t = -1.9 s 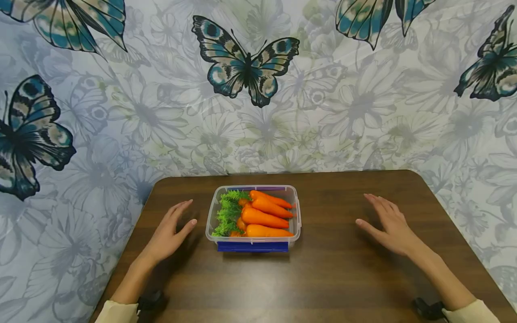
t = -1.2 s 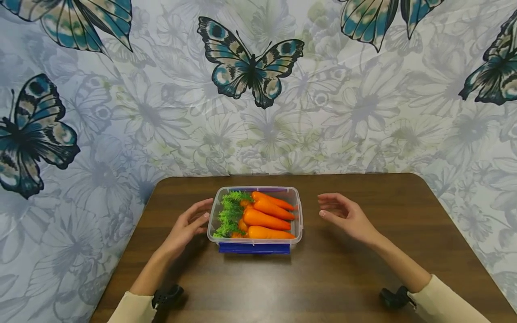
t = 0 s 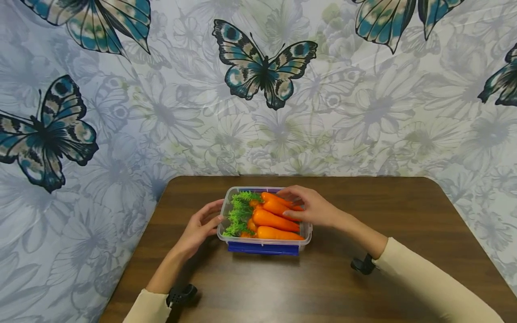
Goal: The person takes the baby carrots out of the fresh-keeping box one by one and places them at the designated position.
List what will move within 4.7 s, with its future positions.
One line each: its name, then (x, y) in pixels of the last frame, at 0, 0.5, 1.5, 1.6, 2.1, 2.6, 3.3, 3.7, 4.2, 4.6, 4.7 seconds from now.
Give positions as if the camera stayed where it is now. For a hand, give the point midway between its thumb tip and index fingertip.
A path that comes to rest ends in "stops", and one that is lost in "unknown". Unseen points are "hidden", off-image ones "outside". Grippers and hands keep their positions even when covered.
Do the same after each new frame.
orange carrot with green top: (279, 210) (279, 208) (283, 201) (284, 197) (307, 188) (332, 187) (375, 196) (395, 202) (408, 205) (421, 208) (421, 209)
right hand: (274, 204) (269, 205) (271, 194) (274, 190) (301, 175) (327, 174) (371, 183) (390, 188) (402, 192) (410, 194) (412, 195)

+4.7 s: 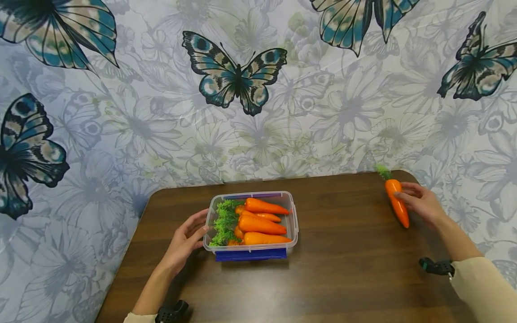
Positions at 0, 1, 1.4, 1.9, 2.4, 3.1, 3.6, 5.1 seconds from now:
orange carrot with green top: (397, 201) (409, 198) (410, 199) (413, 198) (413, 199) (412, 199) hidden (411, 198)
right hand: (388, 188) (401, 187) (404, 187) (406, 189) (406, 188) (402, 182) (377, 180) (325, 186)

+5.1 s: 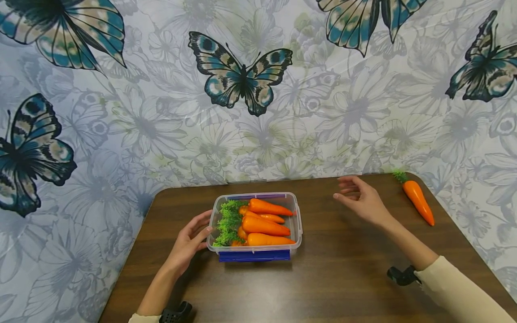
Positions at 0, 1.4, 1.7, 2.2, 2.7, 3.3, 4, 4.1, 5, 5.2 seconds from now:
right hand: (330, 187) (297, 197) (289, 200) (278, 203) (269, 211) (256, 220) (251, 224) stops

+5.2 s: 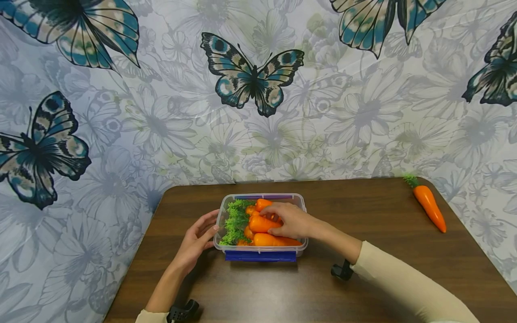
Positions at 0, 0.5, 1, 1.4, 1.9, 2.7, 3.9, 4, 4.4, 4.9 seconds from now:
orange carrot with green top: (269, 226) (270, 222) (271, 220) (273, 218) (275, 217) (283, 210) (297, 204) (300, 203) (309, 203) (315, 203)
right hand: (257, 223) (258, 218) (259, 216) (260, 213) (263, 208) (272, 199) (290, 192) (293, 192) (301, 191) (309, 191)

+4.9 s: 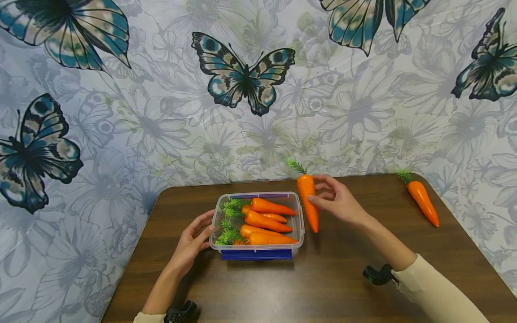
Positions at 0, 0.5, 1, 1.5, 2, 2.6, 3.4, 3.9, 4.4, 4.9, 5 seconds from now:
orange carrot with green top: (309, 201) (316, 204) (327, 206) (338, 208) (352, 210) (368, 211) (379, 207) (385, 205) (391, 205) (395, 205) (396, 205)
right hand: (303, 189) (310, 192) (320, 194) (332, 195) (348, 198) (364, 201) (374, 198) (380, 195) (385, 195) (390, 196) (392, 195)

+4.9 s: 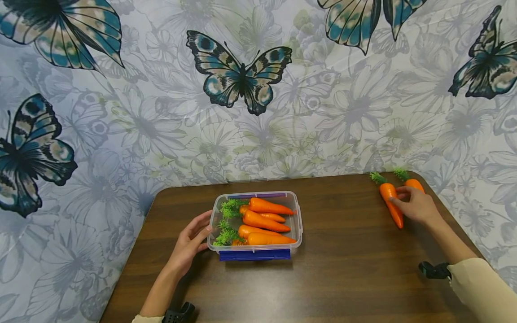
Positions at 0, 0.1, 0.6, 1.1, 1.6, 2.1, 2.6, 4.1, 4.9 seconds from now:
orange carrot with green top: (393, 204) (394, 203) (397, 203) (405, 202) (401, 196) (400, 205) stops
right hand: (388, 194) (390, 194) (389, 197) (398, 197) (396, 195) (390, 197) (377, 200) (337, 202) (319, 207)

